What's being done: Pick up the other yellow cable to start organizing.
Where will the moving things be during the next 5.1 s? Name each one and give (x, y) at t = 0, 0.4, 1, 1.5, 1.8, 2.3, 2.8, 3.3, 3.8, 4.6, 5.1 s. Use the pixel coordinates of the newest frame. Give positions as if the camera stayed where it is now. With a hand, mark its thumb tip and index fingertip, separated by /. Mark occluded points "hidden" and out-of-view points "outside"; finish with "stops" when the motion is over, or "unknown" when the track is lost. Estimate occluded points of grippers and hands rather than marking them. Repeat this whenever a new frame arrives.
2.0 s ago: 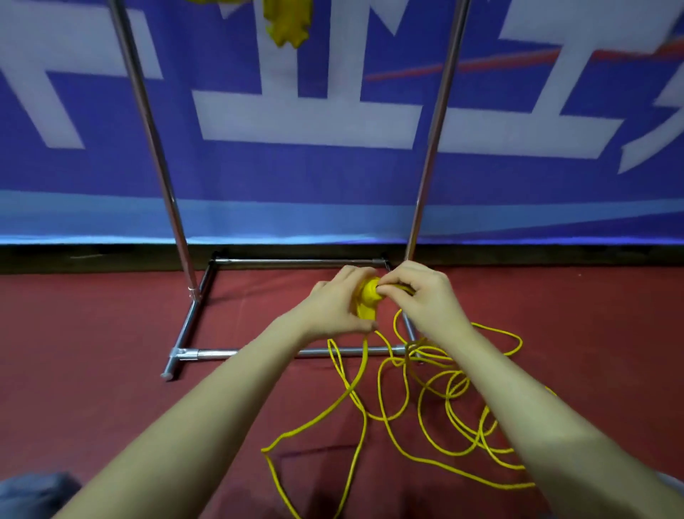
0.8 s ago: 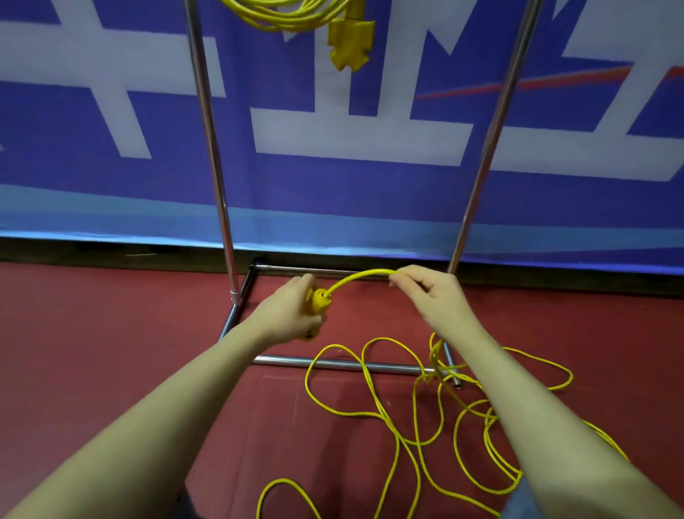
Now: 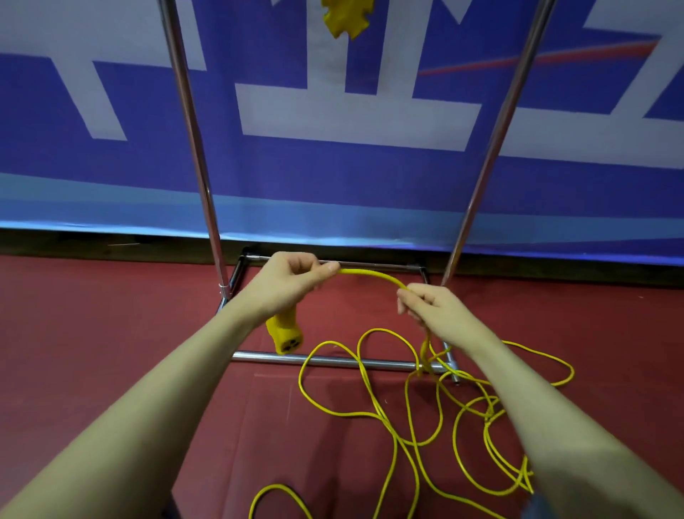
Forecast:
yellow extension cable: (372, 273) (372, 270) (360, 278) (354, 283) (354, 290) (340, 270) (331, 268) (306, 258) (322, 287) (335, 274) (340, 275)
left hand: (336, 260)/(316, 285) (343, 261)/(343, 279) (326, 269)/(327, 291) (335, 292)/(332, 311) (312, 276)/(316, 287) (327, 262)/(327, 280) (299, 260)/(292, 287) (282, 253)/(267, 276) (278, 275)/(280, 285) (303, 270)/(307, 283) (298, 259)/(298, 280)
right hand: (396, 293)/(401, 314) (377, 293)/(383, 310) (385, 292)/(387, 320) (374, 279)/(378, 308) (386, 306)/(389, 320) (347, 271)/(351, 290) (356, 282)/(360, 299) (328, 261)/(328, 276) (354, 303)/(355, 316) (357, 287)/(367, 309) (374, 282)/(377, 311)

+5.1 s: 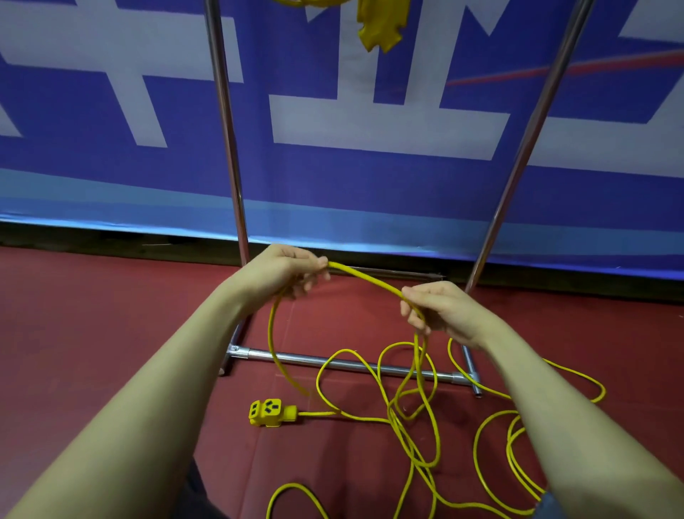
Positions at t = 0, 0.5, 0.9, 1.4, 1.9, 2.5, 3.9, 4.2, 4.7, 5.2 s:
yellow extension cable: (367, 277) (371, 272) (372, 275) (371, 270) (372, 279) (373, 262) (377, 260) (378, 261) (384, 282) (377, 257)
left hand: (327, 260)/(327, 280) (347, 257)/(347, 279) (344, 261)/(344, 288) (325, 249)/(334, 267) (354, 262)/(350, 280) (327, 269)/(329, 289) (344, 239)/(347, 252) (321, 250)/(328, 267) (376, 268)/(366, 288) (321, 256)/(319, 278)
right hand: (401, 286)/(403, 314) (394, 285)/(403, 311) (394, 283)/(402, 309) (410, 292)/(410, 310) (385, 285)/(392, 308) (412, 280)/(413, 303) (401, 285)/(398, 304) (418, 286)/(422, 304) (392, 275)/(399, 298) (423, 283)/(427, 309)

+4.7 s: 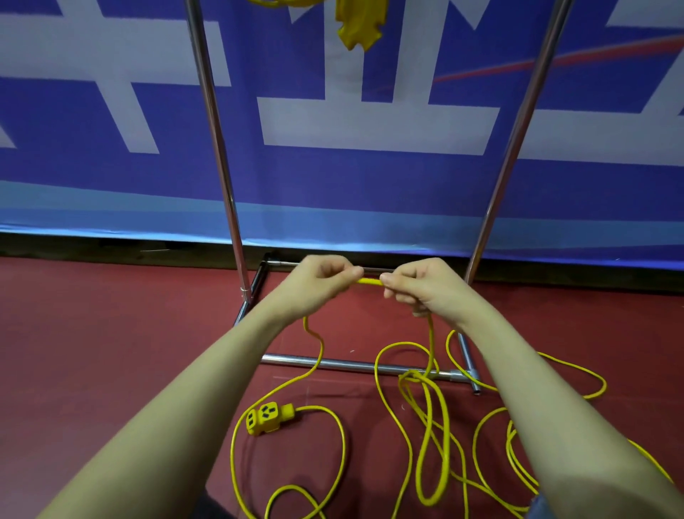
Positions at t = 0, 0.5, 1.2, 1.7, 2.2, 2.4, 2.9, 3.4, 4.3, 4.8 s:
yellow extension cable: (370, 281) (363, 257) (363, 270) (380, 275) (366, 264) (369, 279) (374, 259) (373, 270) (373, 257) (370, 270)
left hand: (361, 268)/(352, 288) (307, 257)/(304, 279) (311, 247)/(308, 268) (363, 266)/(362, 284) (314, 255)/(321, 272) (342, 270)/(338, 297) (335, 233)/(341, 256) (364, 267)/(361, 290) (345, 239)/(350, 266) (331, 256)/(334, 281)
right hand: (377, 274)/(385, 297) (410, 281)/(415, 307) (406, 295)/(412, 318) (390, 283)/(396, 309) (407, 285)/(415, 311) (392, 278)/(404, 305) (399, 290)/(397, 318) (381, 267)/(388, 298) (388, 276)/(387, 302) (405, 281)/(407, 297)

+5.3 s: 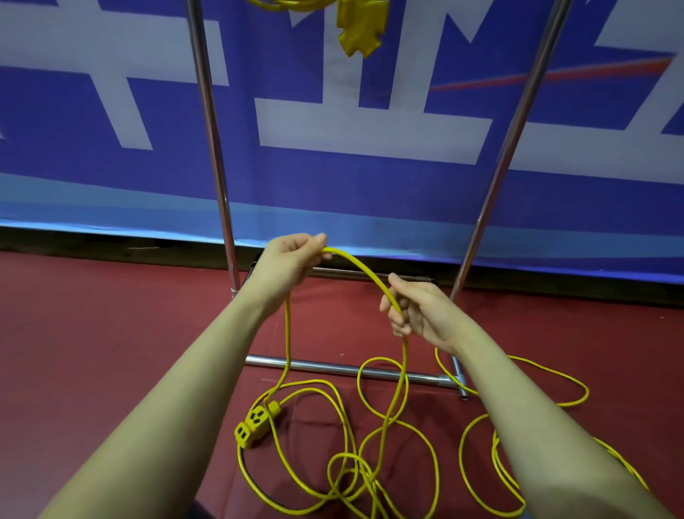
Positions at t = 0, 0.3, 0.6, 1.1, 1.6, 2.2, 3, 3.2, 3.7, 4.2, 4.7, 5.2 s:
yellow extension cable: (363, 266) (361, 260) (370, 245) (376, 278) (359, 264) (357, 260) (370, 264) (358, 262) (373, 280) (363, 274) (360, 279) (357, 283)
left hand: (323, 235)/(329, 260) (298, 243)/(301, 264) (323, 249)/(328, 262) (362, 269)/(361, 289) (301, 261)/(308, 273) (298, 235)/(305, 252) (346, 251)/(352, 269) (311, 237)/(319, 254) (362, 281)/(359, 295) (327, 260)/(330, 270) (342, 258)/(343, 290) (331, 254)/(323, 285)
right hand: (387, 277)/(380, 310) (411, 290)/(414, 310) (410, 279)/(413, 301) (383, 271)/(383, 298) (399, 291)/(399, 313) (398, 288)/(396, 315) (385, 277)/(380, 295) (398, 287)/(396, 306) (384, 280)/(381, 299) (392, 288)/(398, 311) (381, 281)/(390, 306) (380, 297)/(375, 315)

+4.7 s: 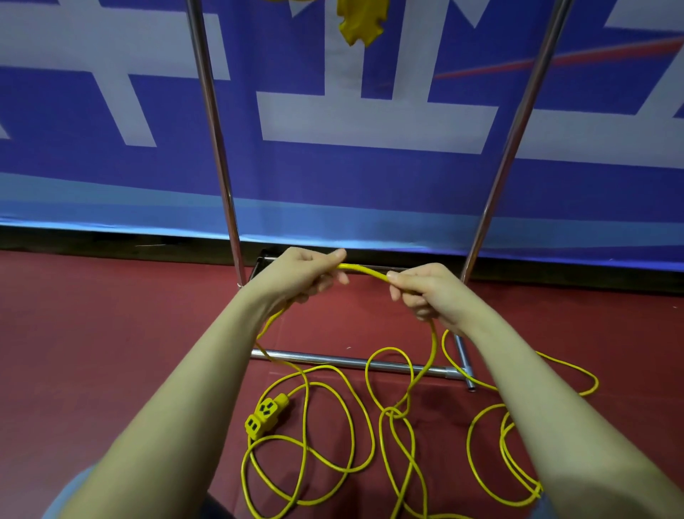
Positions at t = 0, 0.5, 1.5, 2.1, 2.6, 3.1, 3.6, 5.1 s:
yellow extension cable: (366, 271) (362, 275) (365, 263) (391, 263) (369, 257) (375, 291) (361, 275) (378, 288)
left hand: (346, 250)/(348, 282) (335, 246)/(328, 278) (322, 240)/(324, 261) (373, 253)/(376, 276) (322, 248)/(332, 270) (371, 285)/(366, 305) (314, 253)/(316, 270) (363, 272)/(364, 298)
right hand: (386, 272)/(396, 298) (385, 289)/(381, 307) (395, 290)/(390, 309) (400, 269)/(395, 296) (403, 292)/(417, 320) (375, 286)/(386, 312) (396, 295)/(395, 313) (384, 286)/(388, 314)

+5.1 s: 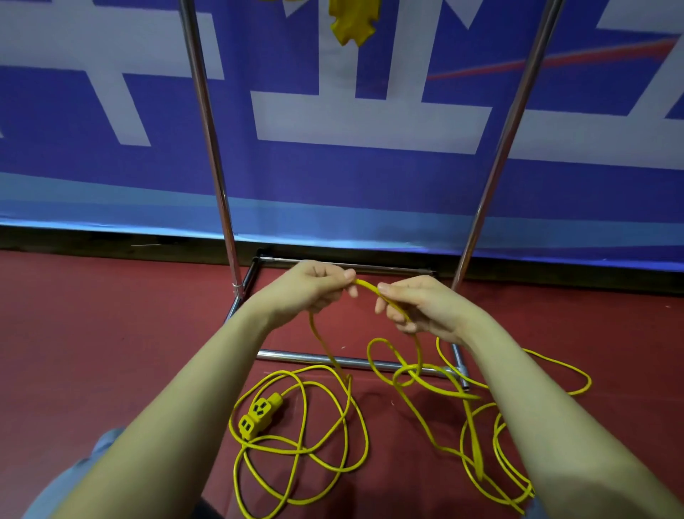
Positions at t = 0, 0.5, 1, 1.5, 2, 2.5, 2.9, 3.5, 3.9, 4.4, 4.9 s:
yellow extension cable: (369, 287) (363, 282) (366, 284) (360, 275) (375, 287) (367, 304) (361, 292) (360, 262) (358, 277) (369, 277) (364, 297)
left hand: (353, 271)/(355, 297) (317, 273)/(324, 286) (352, 266)/(335, 284) (323, 254)/(316, 275) (344, 279)/(335, 294) (339, 255)/(332, 272) (327, 237)/(325, 258) (341, 243)/(336, 265) (319, 255)/(308, 274) (349, 264)/(347, 285) (334, 296)/(336, 320)
right hand: (374, 285)/(378, 313) (396, 302)/(396, 321) (374, 296)/(366, 310) (380, 298)/(388, 317) (405, 275)/(401, 294) (412, 285)/(410, 296) (374, 284)/(371, 298) (370, 271)/(366, 290) (392, 289)/(399, 313) (385, 282)/(390, 305) (389, 296)/(390, 308)

